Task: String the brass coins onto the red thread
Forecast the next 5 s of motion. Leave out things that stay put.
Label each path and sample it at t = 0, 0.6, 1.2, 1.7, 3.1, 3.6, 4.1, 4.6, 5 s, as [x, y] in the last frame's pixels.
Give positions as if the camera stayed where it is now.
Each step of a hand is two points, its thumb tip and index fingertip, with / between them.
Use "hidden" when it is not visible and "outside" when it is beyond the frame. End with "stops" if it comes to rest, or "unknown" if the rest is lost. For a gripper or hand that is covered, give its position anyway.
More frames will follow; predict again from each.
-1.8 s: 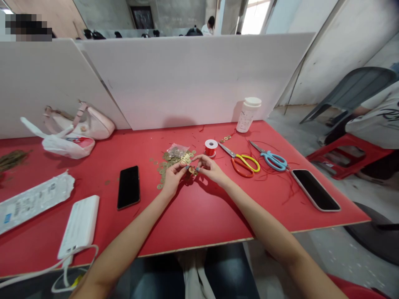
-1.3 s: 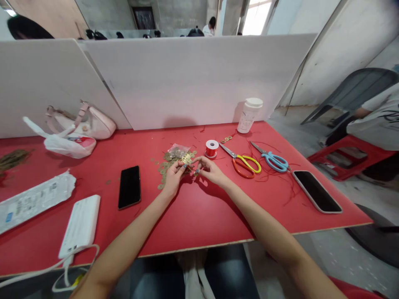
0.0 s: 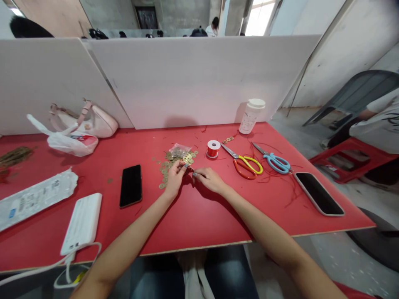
right hand: [196, 174]/[194, 184] [192, 178]/[190, 187] [191, 182]/[192, 187] [193, 177]/[194, 181] [194, 177]/[194, 182] [192, 179]/[193, 184] [198, 167]/[195, 170] [197, 166]/[196, 168] [195, 168]/[195, 170]

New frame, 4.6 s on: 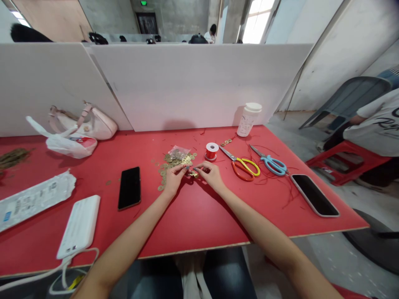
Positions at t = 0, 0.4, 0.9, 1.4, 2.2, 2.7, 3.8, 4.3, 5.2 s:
brass coins strung on red thread: [193, 174] [191, 174] [190, 174] [189, 173] [191, 172] [189, 172] [186, 172] [185, 177] [189, 205]
left hand: [189, 167]/[190, 166] [188, 165]/[187, 162] [189, 167]/[188, 167] [185, 166]/[186, 165] [187, 169]/[186, 163] [185, 166]/[185, 164] [181, 164]/[183, 163] [177, 162]/[180, 157] [186, 190]/[185, 179]
right hand: [196, 168]/[195, 170] [194, 171]/[194, 172] [195, 168]/[191, 168] [193, 174]/[192, 176] [196, 172]/[195, 175] [196, 173]/[194, 175] [204, 173]/[193, 170] stops

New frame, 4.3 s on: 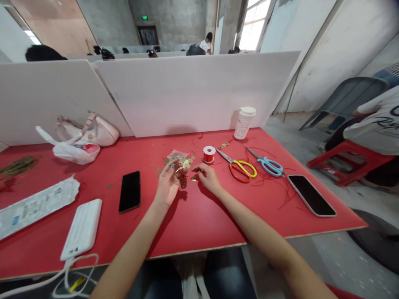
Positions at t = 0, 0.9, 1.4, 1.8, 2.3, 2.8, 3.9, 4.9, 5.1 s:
brass coins strung on red thread: [183, 179] [188, 207] [186, 204] [183, 187] [186, 178] [187, 182] [191, 186] stops
left hand: [175, 165]/[178, 161] [183, 192]/[183, 182] [185, 190]/[184, 179] [179, 181]/[178, 172] [181, 173]/[180, 162] [184, 178]/[178, 163] [191, 182]/[185, 164] [183, 177]/[180, 168] [179, 174]/[174, 165]
right hand: [201, 175]/[192, 172] [200, 175]/[191, 173] [199, 176]/[190, 175] [187, 181]/[185, 185] [189, 176]/[188, 176] [187, 179]/[187, 178] [188, 179]/[188, 181] stops

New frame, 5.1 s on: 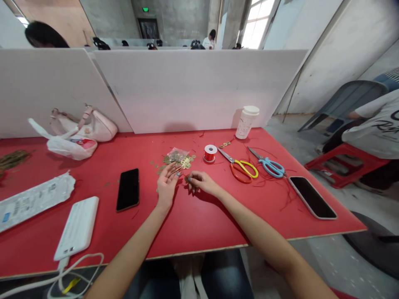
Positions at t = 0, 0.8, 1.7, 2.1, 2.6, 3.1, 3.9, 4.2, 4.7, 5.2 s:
left hand: [179, 173]/[174, 163] [187, 177]/[185, 173] [178, 174]/[177, 166] [187, 179]/[179, 163] [186, 179]/[179, 163] [187, 180]/[182, 164] [186, 178]/[179, 164] [185, 177]/[179, 164] [184, 177]/[177, 164] [185, 176]/[179, 171]

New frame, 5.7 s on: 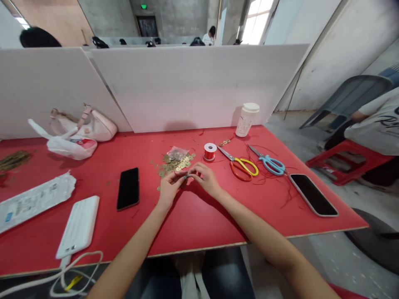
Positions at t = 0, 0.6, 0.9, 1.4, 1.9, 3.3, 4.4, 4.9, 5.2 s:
left hand: [187, 176]/[185, 173] [180, 172]/[179, 168] [181, 173]/[179, 165] [183, 174]/[175, 173] [184, 175]/[175, 164] [188, 179]/[179, 163] [184, 175]/[174, 164] stops

